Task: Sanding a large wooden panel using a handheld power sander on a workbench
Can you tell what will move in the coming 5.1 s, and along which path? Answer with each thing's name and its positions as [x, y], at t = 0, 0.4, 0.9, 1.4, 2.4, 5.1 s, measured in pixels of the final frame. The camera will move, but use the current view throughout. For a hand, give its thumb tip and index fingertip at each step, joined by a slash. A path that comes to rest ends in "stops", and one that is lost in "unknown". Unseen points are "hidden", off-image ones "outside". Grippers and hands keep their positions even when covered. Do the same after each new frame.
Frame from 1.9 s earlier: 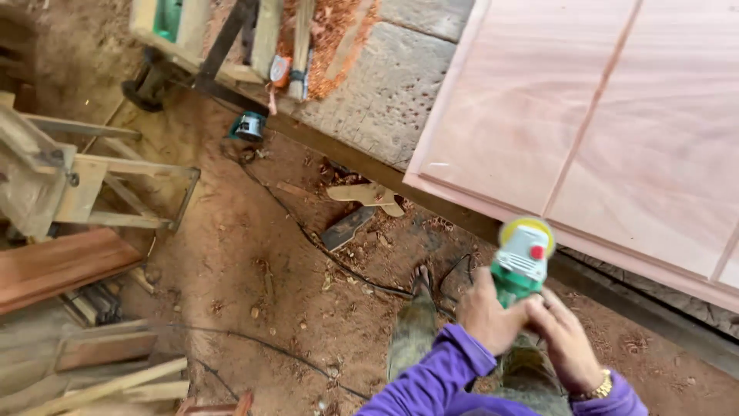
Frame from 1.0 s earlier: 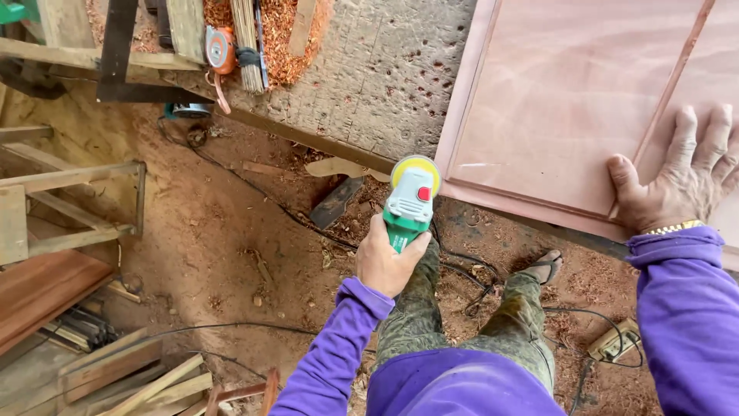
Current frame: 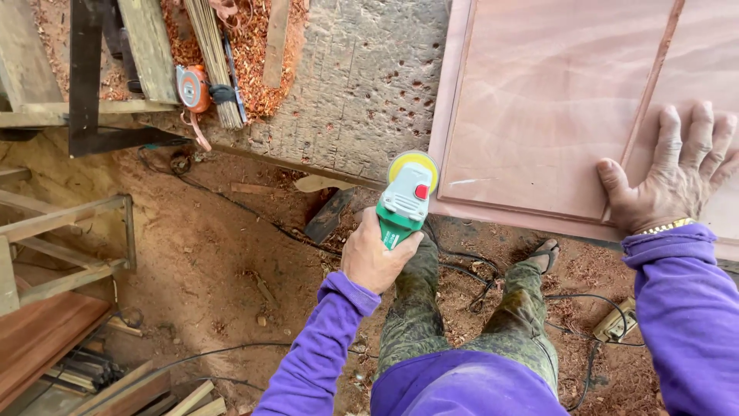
green and grey power sander with yellow disc: [402, 214] [405, 211] [402, 236] [404, 218] [406, 264] [519, 280]
left hand: [421, 236]/[383, 221] [422, 237]/[387, 220] [417, 261]/[386, 241] [419, 244]/[386, 226] [424, 288]/[392, 267] [547, 302]/[506, 293]
right hand: [599, 164]/[667, 110] [605, 168]/[675, 117] [602, 172]/[669, 122] [613, 178]/[678, 122] [603, 187]/[671, 138] [523, 295]/[517, 278]

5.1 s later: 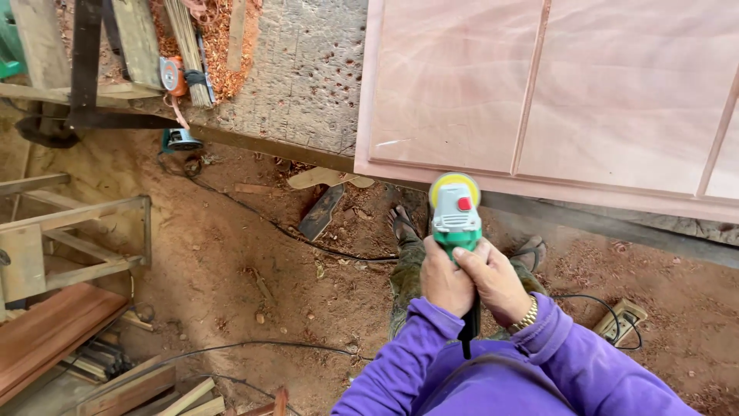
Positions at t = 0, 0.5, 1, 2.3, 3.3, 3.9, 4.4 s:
green and grey power sander with yellow disc: [456, 231] [482, 233] [437, 249] [441, 241] [501, 249] [564, 259] [652, 270]
left hand: [475, 242]/[447, 244] [506, 248]/[470, 247] unknown
right hand: [462, 244]/[460, 234] [486, 245]/[484, 233] [431, 268]/[430, 251] [435, 258]/[437, 255] [495, 265]/[495, 262] [569, 278]/[563, 273] [651, 291]/[635, 281]

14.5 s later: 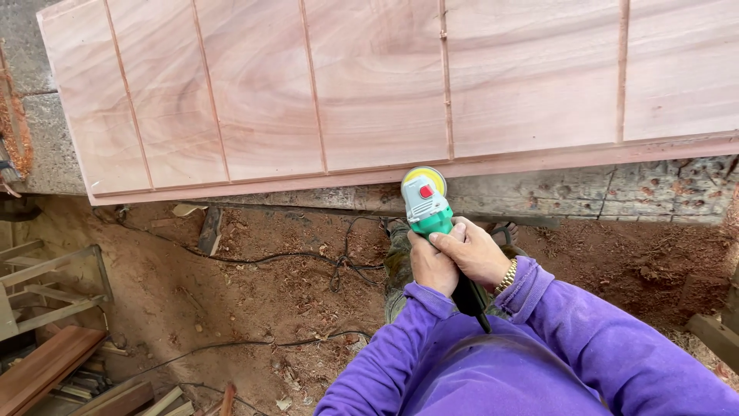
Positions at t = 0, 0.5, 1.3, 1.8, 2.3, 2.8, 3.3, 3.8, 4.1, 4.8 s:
green and grey power sander with yellow disc: [431, 217] [478, 210] [400, 240] [373, 236] [402, 234] [428, 230] [460, 224] [492, 222] [511, 221] [535, 219]
right hand: [430, 234]/[436, 231] [479, 229]/[481, 222] [399, 250]/[403, 242] [360, 252]/[370, 252] [390, 252]/[397, 250] [416, 247]/[426, 249] [450, 241]/[456, 242] [482, 237]/[488, 239] [501, 237]/[505, 240] [533, 235]/[535, 236]

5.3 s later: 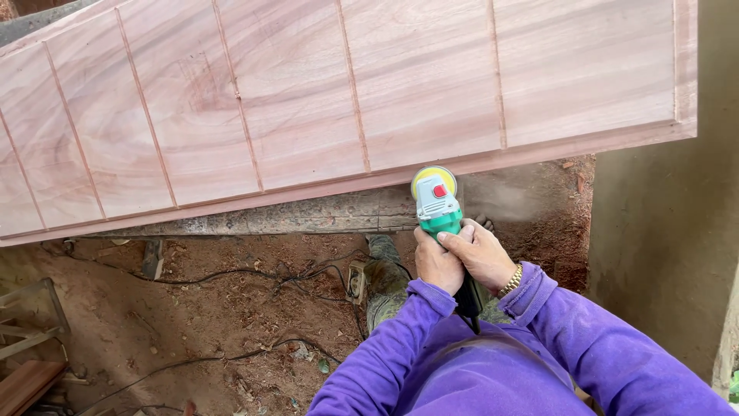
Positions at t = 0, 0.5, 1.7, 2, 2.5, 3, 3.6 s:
green and grey power sander with yellow disc: [440, 216] [504, 222] [288, 234] [292, 234] [325, 235] [352, 231] [376, 225]
left hand: [505, 252]/[475, 244] [527, 249]/[492, 243] [309, 237]/[297, 245] [315, 234]/[302, 244] [346, 240]/[329, 247] [371, 240]/[354, 246] [391, 235]/[375, 239]
right hand: [437, 232]/[442, 228] [492, 241]/[493, 230] [302, 223]/[310, 213] [309, 222]/[317, 213] [341, 231]/[347, 223] [367, 232]/[372, 223] [390, 224]/[395, 216]

